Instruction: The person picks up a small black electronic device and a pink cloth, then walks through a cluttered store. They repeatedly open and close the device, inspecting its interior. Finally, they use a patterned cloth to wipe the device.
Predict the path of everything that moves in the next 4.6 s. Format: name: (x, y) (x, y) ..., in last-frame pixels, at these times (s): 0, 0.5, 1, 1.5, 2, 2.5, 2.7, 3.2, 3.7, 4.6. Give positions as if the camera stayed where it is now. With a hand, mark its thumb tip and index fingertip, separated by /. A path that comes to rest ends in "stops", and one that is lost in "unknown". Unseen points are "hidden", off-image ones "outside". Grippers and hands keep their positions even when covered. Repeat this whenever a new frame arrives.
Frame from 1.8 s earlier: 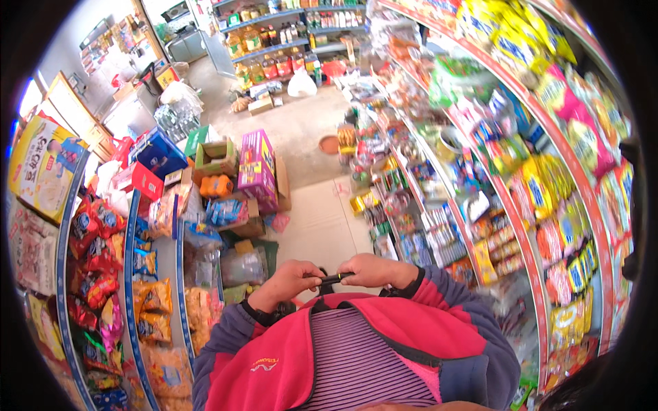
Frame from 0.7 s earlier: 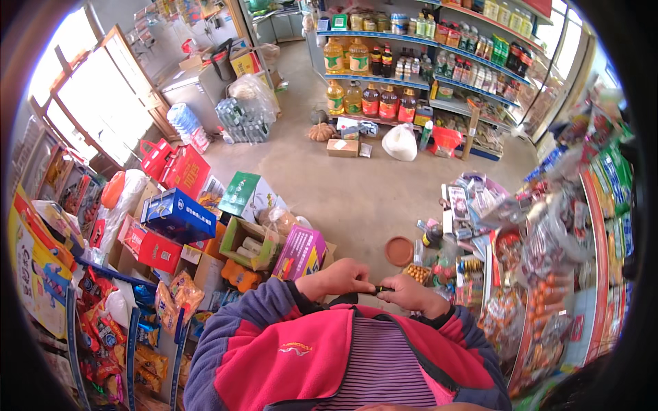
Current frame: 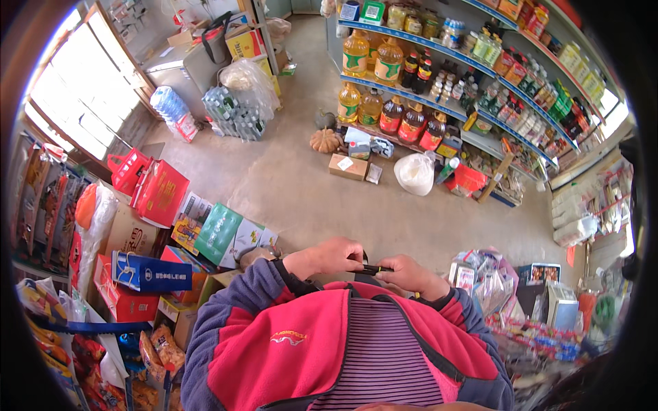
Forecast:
pair of black pen-like devices: (374, 269) (329, 121) (275, 66) (274, 34) (269, 14) outside outside outside outside outside
left hand: (360, 268)/(356, 263) (296, 125)/(295, 130) (258, 72)/(258, 73) (266, 35)/(265, 36) (263, 15)/(265, 15) outside outside outside outside outside
right hand: (378, 275)/(375, 271) (338, 123)/(335, 127) (280, 67)/(276, 70) (277, 32)/(275, 35) (271, 13)/(272, 15) outside/(295, 1) outside outside outside outside

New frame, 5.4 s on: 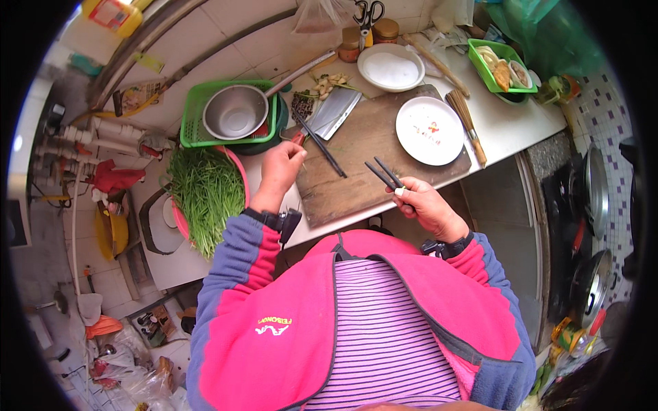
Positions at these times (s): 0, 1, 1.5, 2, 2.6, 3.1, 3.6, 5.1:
pair of black pen-like devices: (391, 181) (385, 132) (376, 129) (361, 134) (365, 116) (357, 127) (363, 119) (352, 145)
leopard-print cloth: (302, 104) (298, 103) (325, 120) (332, 134) (341, 136) stops
left hand: (304, 153)/(300, 154) (284, 104)/(288, 103) (314, 151)/(318, 153) (355, 191)/(355, 192) (345, 172)/(347, 178) (336, 156)/(337, 157) (326, 153)/(326, 149) (344, 149)/(340, 141)
right hand: (398, 191)/(389, 191) (392, 139)/(386, 142) (377, 141)/(376, 143) (358, 155)/(364, 149) (361, 144)/(367, 134) (357, 154)/(356, 141) (360, 149)/(362, 135) (359, 155)/(354, 162)

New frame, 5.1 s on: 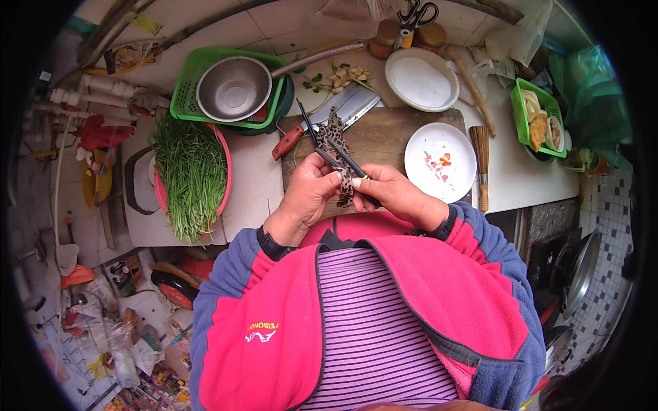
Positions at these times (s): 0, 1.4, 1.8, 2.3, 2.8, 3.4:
pair of black pen-like devices: (350, 167) (362, 181) (360, 178) (361, 180) (363, 174) (355, 162)
leopard-print cloth: (336, 152) (313, 141) (326, 149) (335, 151) (336, 147) (341, 162)
left hand: (339, 170)/(338, 157) (302, 156)/(296, 144) (320, 169)/(318, 153) (344, 182)/(344, 167) (334, 167)/(336, 157) (342, 165)/(345, 163)
right hand: (354, 182)/(346, 186) (367, 187)/(364, 203) (370, 185)/(359, 192) (363, 179)/(357, 186) (364, 178)/(357, 183) (361, 179)/(359, 176)

